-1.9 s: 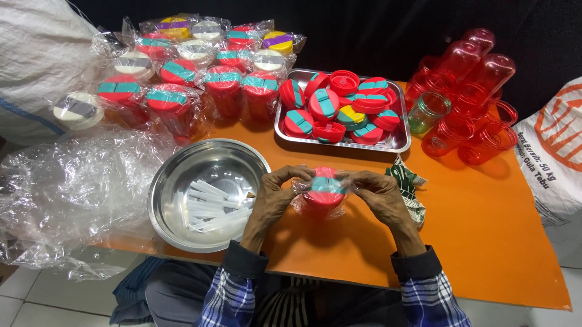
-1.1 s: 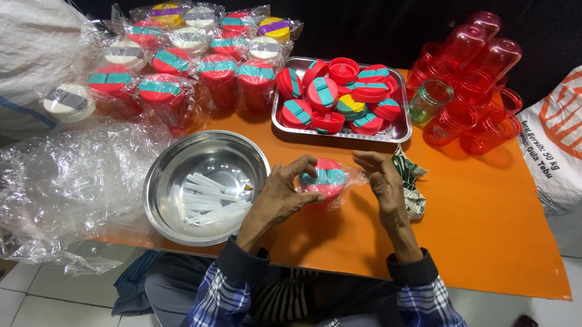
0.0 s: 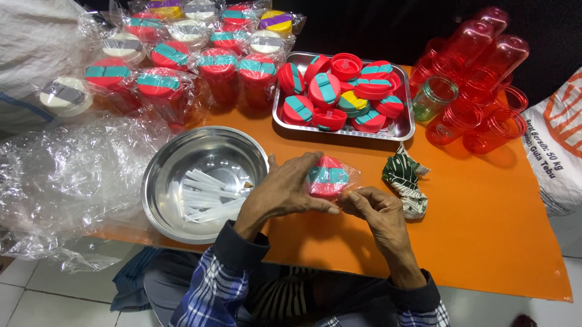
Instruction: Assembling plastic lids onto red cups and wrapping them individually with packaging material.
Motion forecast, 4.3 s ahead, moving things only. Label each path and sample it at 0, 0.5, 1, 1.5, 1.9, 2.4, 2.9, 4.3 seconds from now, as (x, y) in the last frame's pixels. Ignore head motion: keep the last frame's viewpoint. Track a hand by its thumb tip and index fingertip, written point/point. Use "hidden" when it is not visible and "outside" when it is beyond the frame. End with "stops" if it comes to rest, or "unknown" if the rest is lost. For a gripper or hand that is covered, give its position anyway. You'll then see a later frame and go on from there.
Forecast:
left hand: (335, 216)/(321, 159) (333, 204)/(320, 158) (327, 206)/(321, 155) (327, 203)/(320, 152) (331, 193)/(312, 155) (319, 189)/(300, 164) (342, 217)/(310, 177) (327, 218)/(327, 162)
right hand: (349, 193)/(345, 196) (344, 195)/(337, 201) (340, 193)/(335, 199) (384, 184)/(402, 169) (309, 211)/(333, 175) (318, 189)/(342, 154) (340, 171)/(330, 155) (319, 210)/(331, 163)

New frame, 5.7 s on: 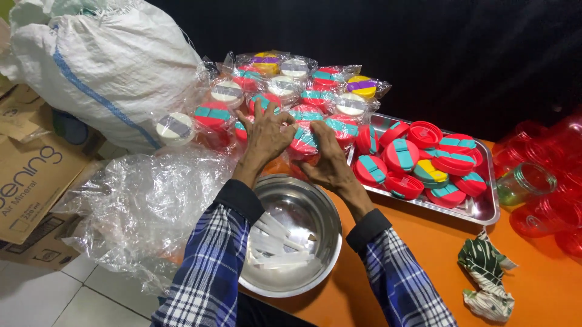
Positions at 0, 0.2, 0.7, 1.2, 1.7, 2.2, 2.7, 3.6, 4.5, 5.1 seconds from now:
plastic-wrapped red cup with lid: (304, 145) (298, 143) (291, 149) (290, 148) (290, 148) (296, 151) stops
translucent red cup: (544, 216) (544, 216) (544, 216) (544, 216) (544, 216) (544, 216) (544, 216) (544, 216) (523, 250) (432, 244)
green and white patterned cloth: (486, 274) (486, 274) (486, 274) (486, 274) (486, 274) (486, 274) (486, 274) (486, 274) (486, 274) (426, 290)
left hand: (294, 128)/(294, 125) (289, 125)/(290, 124) (285, 132)/(282, 131) (284, 131)/(278, 127) (289, 130)/(279, 127) (291, 132)/(280, 121) (310, 139)/(307, 123) (531, 242)/(551, 216) (545, 284)/(560, 228) (473, 273)/(437, 224)
right hand: (290, 163)/(308, 123) (283, 159)/(301, 122) (285, 165)/(297, 135) (290, 164)/(294, 131) (288, 166)/(291, 129) (289, 176)/(301, 128) (317, 188)/(327, 147) (559, 228)/outside (536, 255)/(541, 260) (427, 296)/(458, 270)

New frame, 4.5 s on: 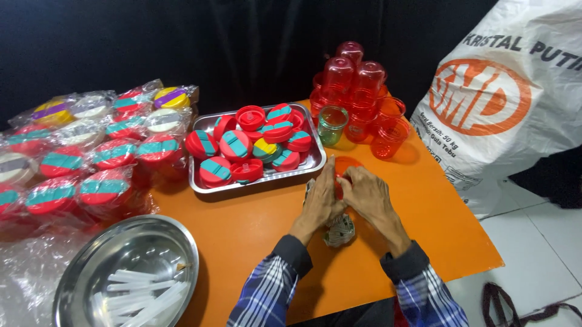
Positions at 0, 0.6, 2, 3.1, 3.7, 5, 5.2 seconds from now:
translucent red cup: (343, 177) (277, 211) (257, 218) (255, 223) (262, 222) stops
green and white patterned cloth: (336, 227) (297, 248) (259, 225) (266, 232) (261, 233) (277, 226) (281, 219)
left hand: (345, 200)/(333, 155) (292, 223)/(257, 198) (229, 211)/(229, 212) (222, 215)/(228, 210) (228, 214)/(233, 209) (225, 205)/(231, 201) (233, 204)/(230, 200)
right hand: (341, 180)/(348, 181) (288, 257)/(299, 222) (252, 247)/(244, 242) (263, 257)/(260, 253) (235, 270)/(230, 233) (302, 288)/(290, 277) (303, 296)/(292, 285)

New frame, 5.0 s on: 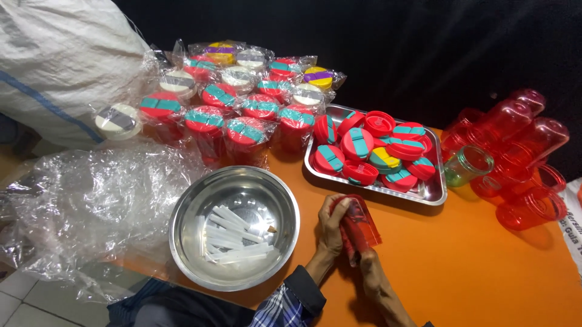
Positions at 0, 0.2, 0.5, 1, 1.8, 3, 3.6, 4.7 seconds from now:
translucent red cup: (357, 225) (362, 226) (356, 223) (360, 226) (362, 232) (360, 220) (356, 229) (368, 237)
green and white patterned cloth: (356, 238) (363, 233) (353, 236) (350, 240) (365, 238) (429, 231) (366, 210) (374, 210)
left hand: (350, 199)/(350, 197) (362, 202)/(353, 196) (345, 196)/(349, 196) (348, 197)/(348, 201) (342, 202)/(356, 210) (348, 192)/(352, 200) (350, 206)/(361, 205) (360, 208)/(373, 210)
right hand: (369, 313)/(360, 296) (367, 322)/(358, 303) (366, 324)/(357, 305) (339, 256)/(332, 242) (347, 266)/(344, 222) (429, 234)/(432, 235) (360, 251)/(357, 231) (390, 236)/(390, 216)

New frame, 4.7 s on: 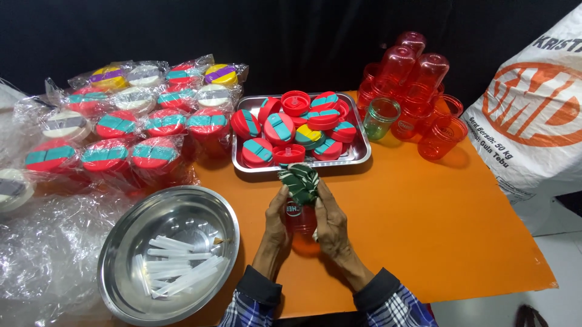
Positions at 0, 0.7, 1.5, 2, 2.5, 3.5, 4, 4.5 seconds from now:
translucent red cup: (300, 211) (296, 214) (289, 208) (298, 206) (298, 204) (310, 223) (313, 211) (312, 210)
green and white patterned cloth: (300, 183) (310, 192) (299, 192) (313, 193) (315, 209) (322, 224) (331, 227) (326, 231)
left hand: (284, 187)/(299, 184) (294, 191)/(298, 186) (285, 186)/(291, 179) (287, 189)/(296, 183) (296, 193)/(297, 183) (325, 219)/(327, 197) (311, 206)/(318, 190) (314, 206)/(318, 193)
right hand: (320, 202)/(316, 184) (313, 205)/(316, 196) (305, 218)/(300, 192) (325, 206)/(317, 176) (321, 204)/(315, 176) (322, 198)/(311, 190) (336, 181)/(308, 176) (335, 192)/(327, 182)

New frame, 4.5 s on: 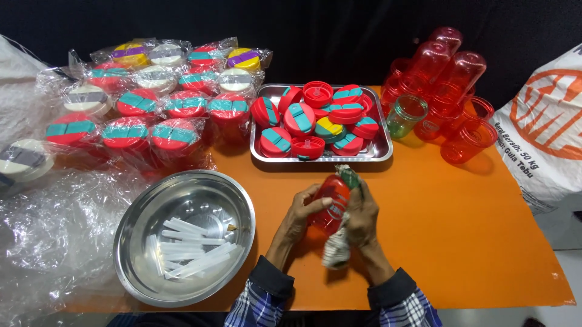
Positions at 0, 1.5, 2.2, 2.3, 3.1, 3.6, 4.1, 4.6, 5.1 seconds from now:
translucent red cup: (329, 204) (306, 187) (308, 187) (315, 185) (341, 181) (353, 181) (345, 188) stops
green and white patterned cloth: (341, 227) (388, 210) stops
left hand: (333, 201)/(336, 188) (292, 178)/(299, 174) (290, 168)/(284, 173) (298, 182)/(292, 170) (334, 208)/(324, 172) (337, 212)/(334, 179) (322, 199)/(313, 176) (315, 179)/(294, 158) (312, 179)/(291, 158)
right hand: (354, 188)/(346, 177) (406, 190)/(431, 176) (302, 198)/(337, 160) (308, 196)/(343, 160) (328, 185)/(357, 155) (343, 184)/(367, 155) (369, 172)/(383, 152) (322, 153)/(314, 146) (314, 157)/(308, 152)

